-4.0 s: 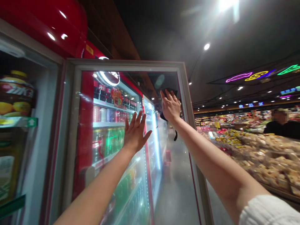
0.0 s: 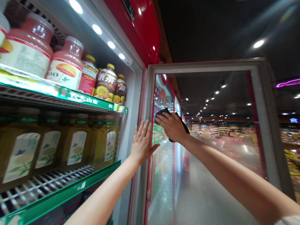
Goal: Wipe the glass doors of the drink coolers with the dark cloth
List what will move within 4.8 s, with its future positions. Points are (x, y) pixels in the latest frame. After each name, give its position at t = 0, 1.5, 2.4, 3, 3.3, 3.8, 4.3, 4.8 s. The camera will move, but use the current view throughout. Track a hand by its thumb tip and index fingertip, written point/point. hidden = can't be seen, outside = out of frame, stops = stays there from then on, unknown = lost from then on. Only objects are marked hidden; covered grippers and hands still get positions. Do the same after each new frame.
dark cleaning cloth: (171, 124) (223, 119) (243, 137) (233, 137) (239, 147) (226, 142) (211, 142) (199, 145)
left hand: (158, 142)/(152, 123) (204, 143)/(203, 123) (214, 148)/(216, 130) (208, 155)/(208, 135) (199, 161)/(200, 141) (186, 169)/(185, 149) (179, 171)/(176, 151) (170, 174)/(166, 153)
right hand: (162, 122)/(154, 117) (217, 122)/(212, 111) (241, 140)/(233, 128) (228, 142)/(221, 131) (230, 149)/(223, 139) (217, 145)/(212, 135) (203, 145)/(198, 134) (194, 148)/(186, 139)

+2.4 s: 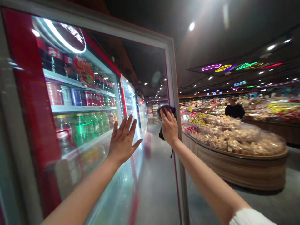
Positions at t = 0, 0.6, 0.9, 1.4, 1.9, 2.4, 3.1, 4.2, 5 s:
dark cleaning cloth: (166, 119) (159, 121) (164, 129) (152, 128) (135, 133) (123, 140) (83, 160) (67, 152) (80, 196)
left hand: (140, 138)/(136, 119) (134, 147)/(129, 127) (125, 157)/(120, 137) (112, 171)/(101, 152) (100, 180)/(84, 160) (83, 191)/(65, 170) (61, 204)/(35, 182) outside/(16, 208) outside/(13, 223)
right hand: (165, 122)/(160, 111) (155, 127)/(150, 117) (158, 132)/(151, 125) (145, 132)/(139, 123) (129, 138)/(119, 128) (118, 145)/(105, 137) (74, 166)/(50, 167) (49, 169)/(28, 169) (71, 209)/(41, 215)

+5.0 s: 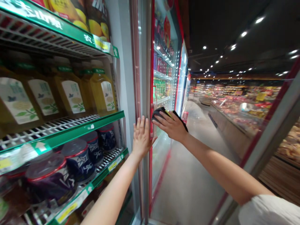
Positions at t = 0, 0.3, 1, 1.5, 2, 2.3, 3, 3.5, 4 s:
dark cleaning cloth: (169, 121) (186, 126) (214, 110) (238, 114) (251, 120) (253, 111) (250, 114) (251, 115) (261, 93)
left hand: (156, 135)/(147, 118) (164, 133)/(156, 117) (184, 132)/(181, 113) (193, 133)/(194, 116) (200, 136)/(203, 119) (205, 136)/(210, 119) (224, 132)/(237, 115) (223, 130)/(231, 114) (218, 130)/(228, 115)
right hand: (164, 126)/(154, 121) (179, 128)/(171, 121) (205, 121)/(203, 112) (223, 122)/(222, 112) (237, 124)/(237, 113) (240, 117)/(239, 104) (240, 122)/(239, 110) (240, 122)/(241, 110) (246, 102)/(250, 88)

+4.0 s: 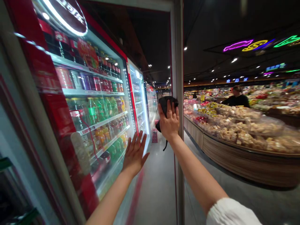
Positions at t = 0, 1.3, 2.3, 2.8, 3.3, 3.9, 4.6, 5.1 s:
dark cleaning cloth: (167, 111) (158, 135) (123, 150) (97, 167) (93, 180) (100, 190) (146, 170) (169, 163)
left hand: (147, 150)/(145, 136) (116, 166)/(108, 151) (85, 189)/(79, 171) (76, 204)/(67, 186) (66, 217)/(59, 196) (76, 210)/(69, 190) (110, 190)/(104, 177) (133, 185)/(130, 171)
right hand: (162, 119)/(158, 108) (151, 139)/(146, 133) (115, 157)/(109, 149) (89, 178)/(77, 174) (82, 193)/(69, 191) (92, 197)/(79, 198) (141, 171)/(134, 164) (166, 164)/(165, 152)

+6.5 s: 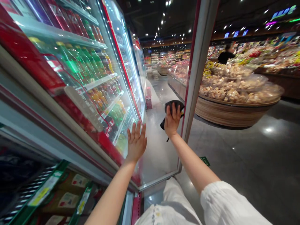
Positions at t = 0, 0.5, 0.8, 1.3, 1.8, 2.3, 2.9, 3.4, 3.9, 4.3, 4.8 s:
dark cleaning cloth: (173, 112) (159, 118) (150, 132) (132, 137) (112, 136) (117, 144) (141, 140) (158, 137) (163, 137) (167, 132) (174, 129)
left hand: (145, 137)/(145, 125) (128, 146)/(127, 133) (119, 152)/(118, 139) (107, 163)/(104, 148) (104, 169)/(94, 156) (98, 176)/(89, 162) (110, 169)/(104, 155) (133, 155)/(135, 141) (142, 150)/(146, 137) (145, 146)/(145, 134) (153, 145)/(155, 137)
right hand: (166, 118)/(162, 110) (153, 124)/(148, 117) (146, 135)/(137, 133) (130, 143)/(116, 142) (109, 145)/(94, 145) (114, 153)/(100, 155) (138, 148)/(127, 148) (154, 141)/(147, 138) (162, 141)/(156, 135) (168, 135)/(162, 129) (172, 132)/(170, 127)

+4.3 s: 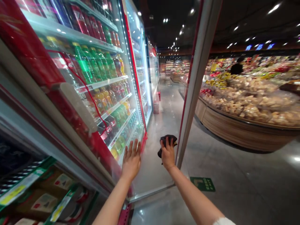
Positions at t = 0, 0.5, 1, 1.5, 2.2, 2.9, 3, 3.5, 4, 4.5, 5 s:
dark cleaning cloth: (167, 144) (176, 142) (178, 140) (176, 143) (166, 135) (161, 139) (156, 139) (146, 145) (140, 150) (129, 158) (132, 158)
left hand: (139, 157)/(141, 143) (148, 157)/(151, 148) (152, 154)/(152, 150) (155, 154)/(153, 151) (151, 149)/(149, 141) (141, 152)/(140, 145) (140, 153)/(139, 145) (129, 160)/(127, 153) (127, 162)/(127, 154) (120, 171)/(120, 163) (121, 170)/(113, 162)
right hand: (167, 147)/(161, 140) (173, 145)/(171, 139) (175, 142)/(173, 135) (175, 141)/(172, 135) (163, 136)/(162, 130) (156, 140)/(152, 135) (153, 140)/(148, 136) (145, 147)/(137, 144) (140, 152)/(131, 149) (129, 159)/(119, 160) (132, 160)/(119, 162)

